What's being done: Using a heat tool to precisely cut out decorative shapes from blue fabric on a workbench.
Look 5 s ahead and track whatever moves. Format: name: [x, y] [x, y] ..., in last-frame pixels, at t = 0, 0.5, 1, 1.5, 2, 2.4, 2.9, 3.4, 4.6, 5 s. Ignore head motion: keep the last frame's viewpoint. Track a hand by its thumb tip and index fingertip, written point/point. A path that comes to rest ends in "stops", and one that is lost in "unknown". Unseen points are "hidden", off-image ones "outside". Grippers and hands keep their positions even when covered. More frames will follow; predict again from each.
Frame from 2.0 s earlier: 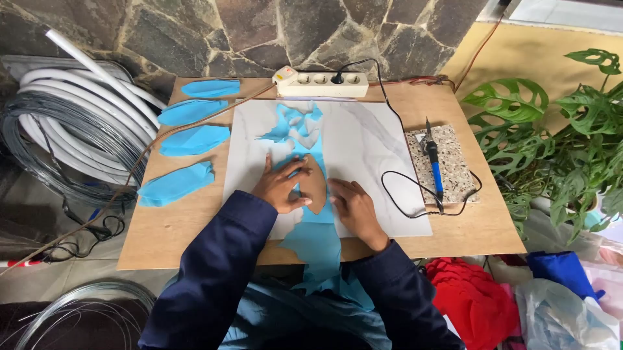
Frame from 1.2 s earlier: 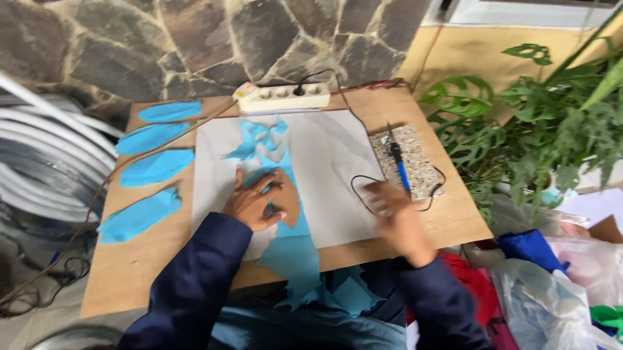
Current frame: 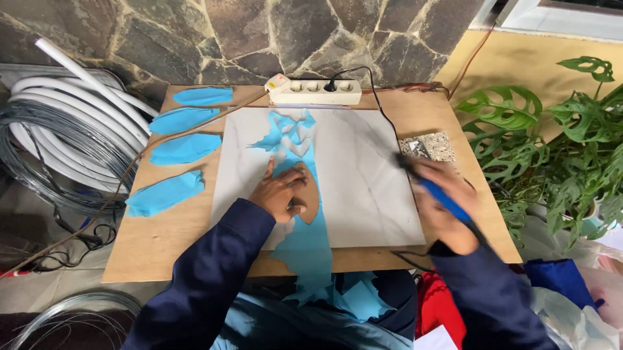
blue-handled soldering iron: [426, 184] [341, 174] [338, 175] [336, 176] [338, 185] [339, 191] [342, 208] [341, 222] [328, 250] [325, 254]
right hand: [414, 184]/[415, 170] [336, 173]/[336, 166] [332, 175]/[333, 170] [328, 175]/[330, 169] [331, 184]/[329, 180] [335, 191]/[333, 185] [336, 210]/[335, 202] [334, 222]/[334, 214] [321, 256]/[322, 241] [319, 261]/[320, 245]

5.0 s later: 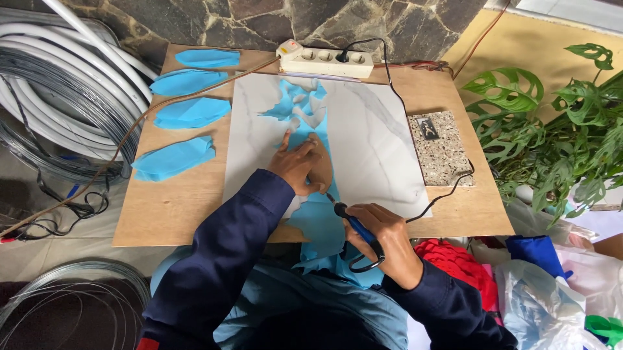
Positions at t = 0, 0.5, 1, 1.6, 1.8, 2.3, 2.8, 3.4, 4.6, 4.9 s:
blue-handled soldering iron: [352, 221] [355, 223] [366, 136] [359, 117] [358, 118] [358, 119] [362, 120] [353, 119] [325, 131] [332, 106]
right hand: [345, 228]/[346, 213] [348, 230]/[345, 215] [357, 137]/[359, 130] [352, 117]/[353, 116] [353, 118]/[354, 117] [350, 118]/[351, 117] [354, 118]/[356, 116] [342, 120]/[346, 116] [318, 132]/[318, 128] [323, 102]/[328, 100]

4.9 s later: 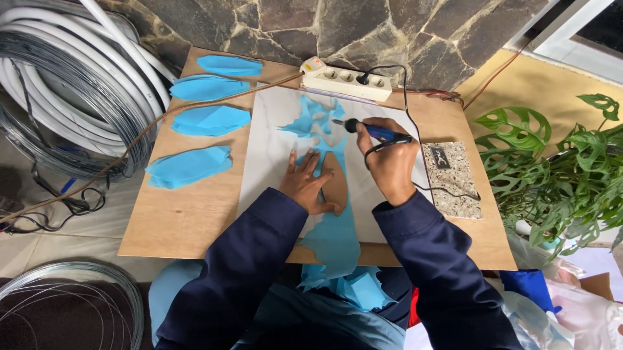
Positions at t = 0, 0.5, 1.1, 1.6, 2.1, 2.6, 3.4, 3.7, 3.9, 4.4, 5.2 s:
blue-handled soldering iron: [368, 130] [356, 154] [349, 157] [346, 161] [348, 167] [347, 157] [347, 159] [345, 160] [346, 163] [375, 168] [381, 237]
left hand: [337, 207]/[334, 173] [337, 207]/[334, 172] [338, 207]/[332, 174] [337, 207]/[330, 175] [335, 205]/[331, 174] [336, 206]/[331, 175] [336, 206]/[332, 173] [337, 206]/[332, 174] [336, 205]/[332, 173] [337, 209]/[332, 176] [332, 179]/[328, 170]
right hand: [359, 125]/[365, 124] [350, 151]/[355, 151] [338, 155]/[346, 153] [341, 161]/[345, 159] [340, 164]/[346, 165] [338, 153]/[343, 153] [338, 155]/[342, 156] [342, 161]/[340, 157] [345, 165]/[343, 161] [366, 162]/[368, 163] [370, 230]/[375, 225]

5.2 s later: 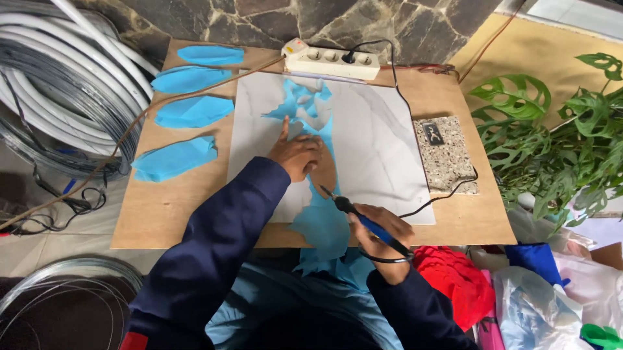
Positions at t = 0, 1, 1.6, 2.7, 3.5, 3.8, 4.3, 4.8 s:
blue-handled soldering iron: [361, 219] [338, 221] [354, 224] [377, 225] [343, 216] [338, 215] [353, 224] [367, 221]
left hand: [319, 164]/[316, 155] [326, 168]/[317, 157] [327, 185]/[320, 158] [323, 186]/[319, 159] [320, 172]/[318, 159] [319, 171]/[318, 158] [320, 174]/[318, 159] [324, 182]/[318, 157]
right hand: [350, 212]/[354, 207] [329, 215]/[332, 210] [347, 218]/[348, 214] [369, 219]/[371, 217] [335, 211]/[335, 207] [330, 212]/[330, 206] [348, 218]/[346, 216] [361, 215]/[360, 214]

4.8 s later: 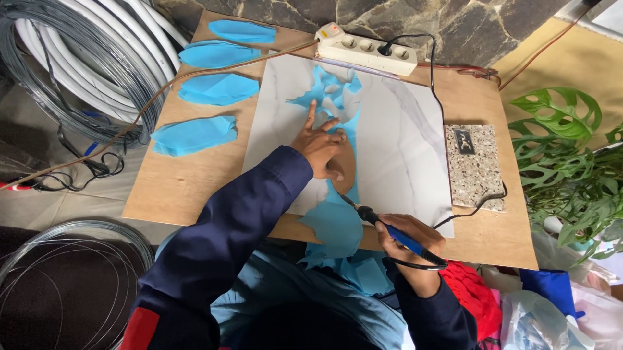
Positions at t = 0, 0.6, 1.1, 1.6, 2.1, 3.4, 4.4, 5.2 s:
blue-handled soldering iron: [386, 227] [396, 231] [427, 222] [403, 186] [392, 157] [395, 172] [386, 214] [385, 232]
right hand: [380, 220]/[380, 219] [388, 223]/[389, 222] [417, 224]/[422, 213] [394, 182]/[399, 178] [385, 153]/[389, 150] [387, 171]/[388, 166] [377, 213]/[379, 205] [377, 232]/[374, 220]

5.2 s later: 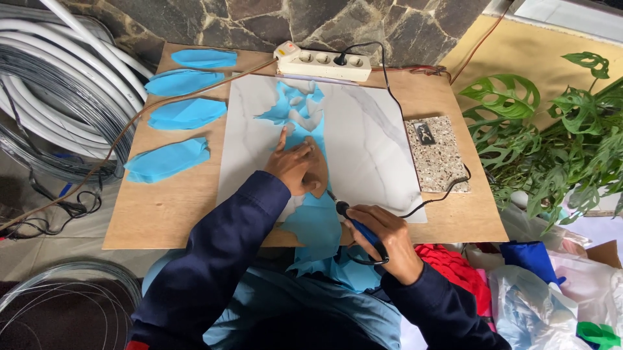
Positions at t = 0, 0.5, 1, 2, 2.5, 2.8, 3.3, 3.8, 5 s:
blue-handled soldering iron: [354, 223] [352, 230] [416, 221] [434, 153] stops
right hand: [348, 223]/[344, 213] [345, 234]/[344, 222] [406, 216]/[402, 205] [488, 157]/[486, 138] [331, 222]/[327, 201] [333, 223]/[331, 204] [339, 172]/[323, 153] [342, 165]/[324, 153] [342, 182]/[332, 176]

